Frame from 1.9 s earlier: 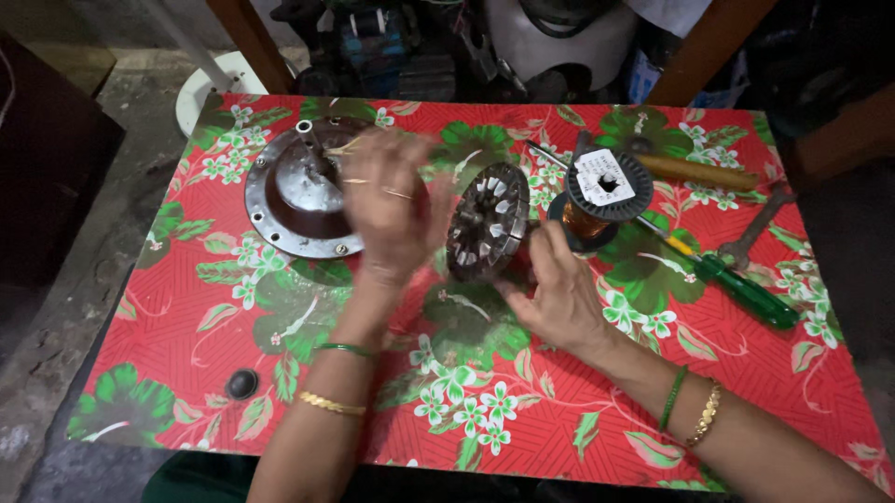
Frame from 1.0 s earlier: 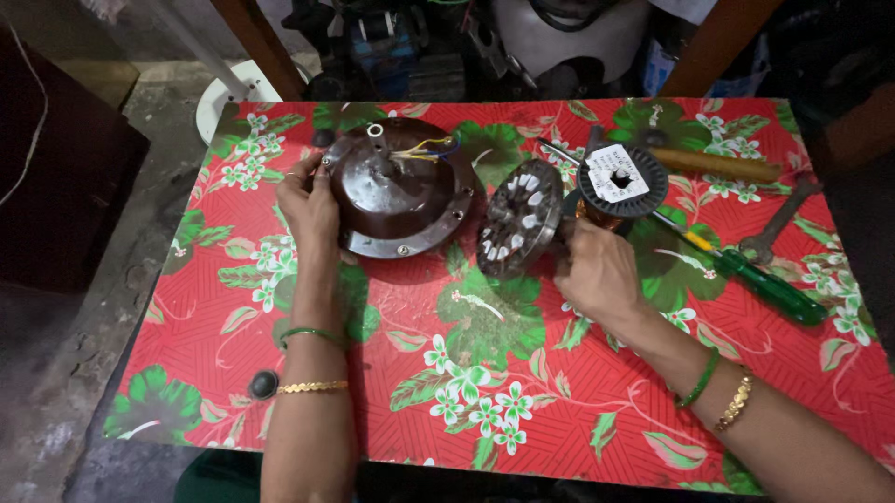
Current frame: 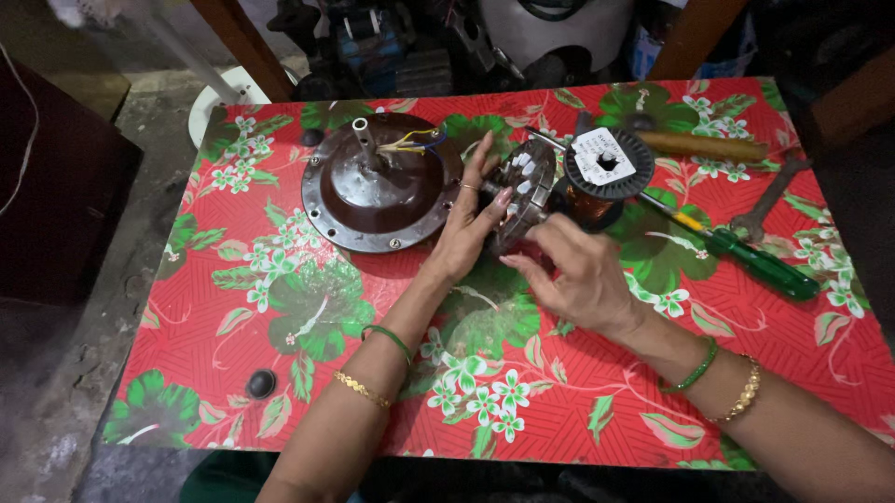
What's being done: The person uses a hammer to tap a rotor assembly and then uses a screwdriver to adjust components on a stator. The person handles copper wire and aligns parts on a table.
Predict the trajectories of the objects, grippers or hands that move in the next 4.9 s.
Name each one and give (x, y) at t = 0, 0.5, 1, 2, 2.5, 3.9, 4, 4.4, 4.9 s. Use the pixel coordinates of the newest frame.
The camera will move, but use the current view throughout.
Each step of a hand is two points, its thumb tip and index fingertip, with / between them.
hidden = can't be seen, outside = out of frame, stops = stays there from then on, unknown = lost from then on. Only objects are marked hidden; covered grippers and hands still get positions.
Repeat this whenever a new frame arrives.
slotted stator with shaft: (524, 193) (528, 191) (527, 207) stops
left hand: (507, 197)/(488, 137) (509, 197)/(507, 182) (543, 255)/(516, 189) (542, 266)/(522, 164) (532, 264)/(523, 162) (530, 273)/(525, 167) (530, 275)/(525, 167) (527, 269)/(525, 166) (527, 268)/(523, 166)
right hand: (513, 258)/(525, 237) (543, 243)/(547, 230) (552, 239)/(552, 237) (639, 179)/(652, 152) (554, 230)/(566, 205) (609, 171)/(625, 181) (635, 162)/(657, 175) (666, 155)/(692, 151) (558, 231)/(567, 221)

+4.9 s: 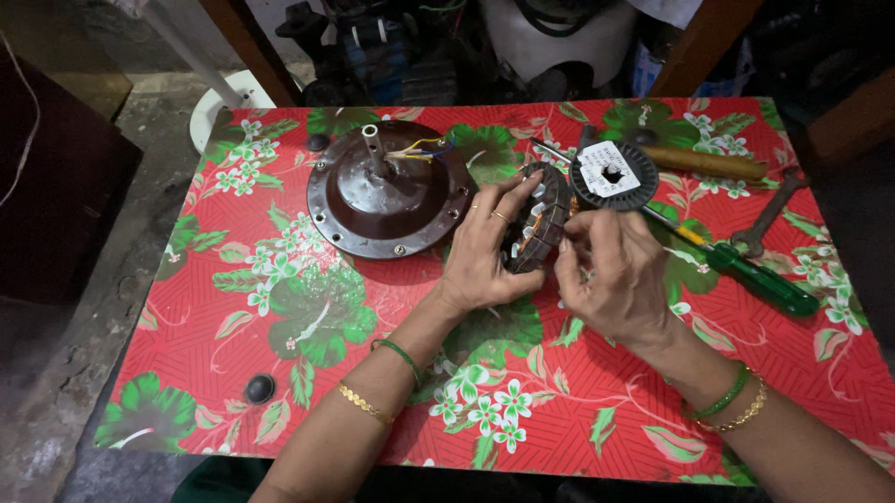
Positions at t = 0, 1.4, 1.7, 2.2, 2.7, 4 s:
right hand: (568, 238)/(577, 228) (568, 236)/(575, 219) (563, 245)/(574, 216) (558, 256)/(565, 250) (641, 216)/(651, 226) (554, 257)/(573, 248)

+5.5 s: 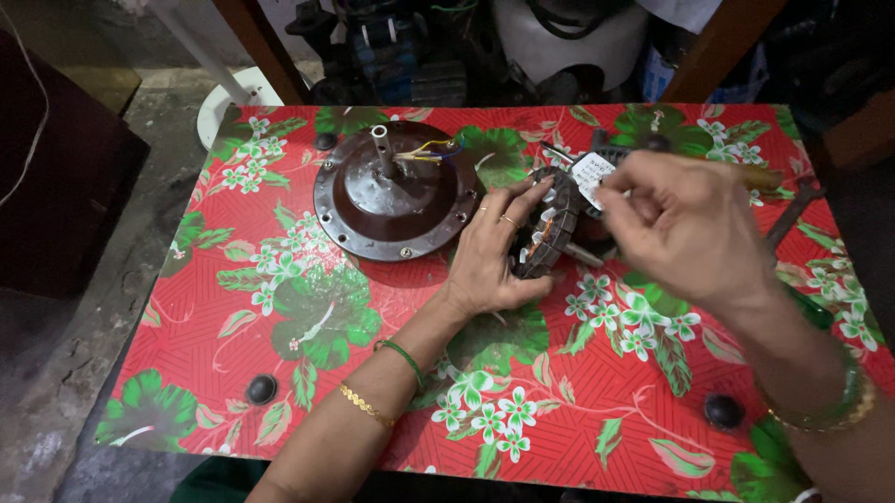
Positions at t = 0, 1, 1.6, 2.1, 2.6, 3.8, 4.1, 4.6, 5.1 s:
right hand: (606, 195)/(615, 198) (558, 267)/(561, 254) (680, 199)/(692, 182) (593, 257)/(599, 209) (566, 270)/(573, 247) (638, 266)/(657, 259) (663, 235)/(668, 229) (727, 237)/(715, 234) (761, 189)/(757, 158)

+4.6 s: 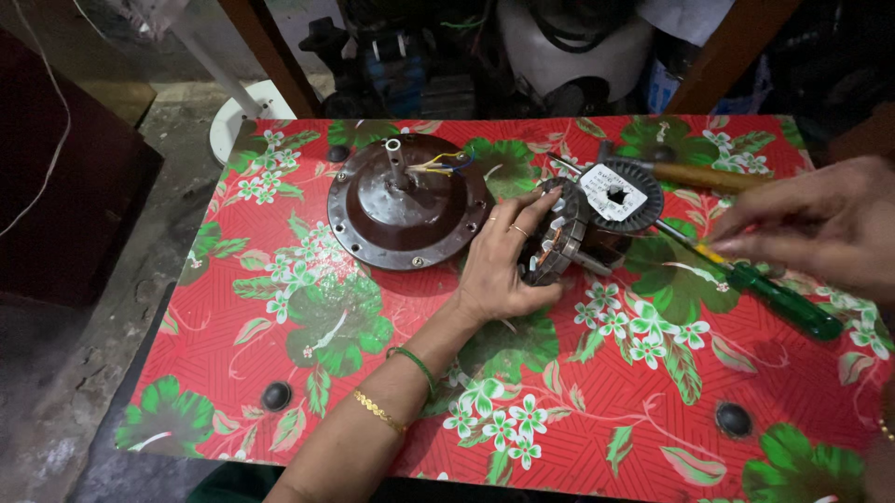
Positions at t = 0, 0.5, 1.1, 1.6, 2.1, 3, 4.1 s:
right hand: (735, 243)/(722, 239) (768, 195)/(763, 165) (578, 266)/(579, 257) (634, 216)/(644, 227) (677, 213)/(701, 191) (588, 248)/(590, 230) (602, 254)/(594, 239)

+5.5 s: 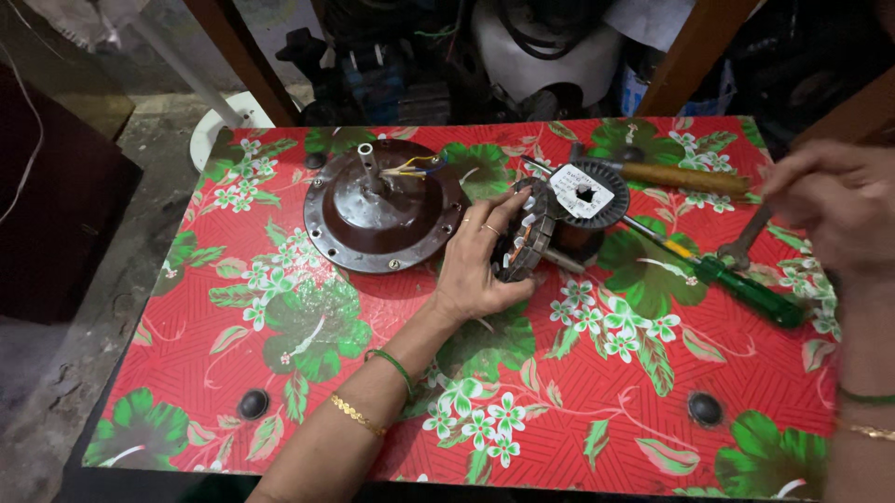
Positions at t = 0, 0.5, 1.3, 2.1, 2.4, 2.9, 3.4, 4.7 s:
right hand: (799, 191)/(778, 196) (601, 232)/(611, 194) (583, 284)/(569, 270) (650, 197)/(676, 167) (556, 259)/(567, 230) (558, 268)/(546, 221) (654, 201)/(677, 167) (603, 235)/(615, 231)

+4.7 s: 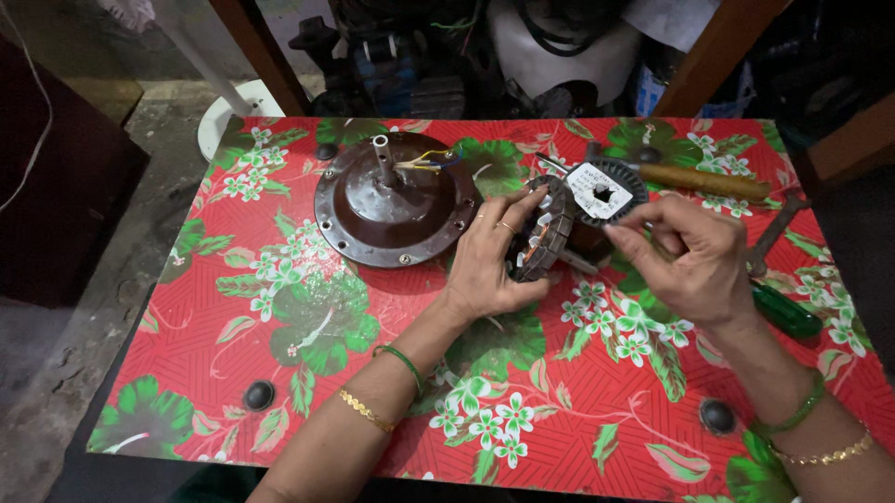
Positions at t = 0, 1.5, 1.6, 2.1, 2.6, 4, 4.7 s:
right hand: (622, 236)/(635, 232) (615, 241)/(629, 212) (577, 259)/(584, 227) (564, 273)/(562, 245) (635, 220)/(668, 223) (577, 265)/(566, 257) (676, 198)/(697, 203)

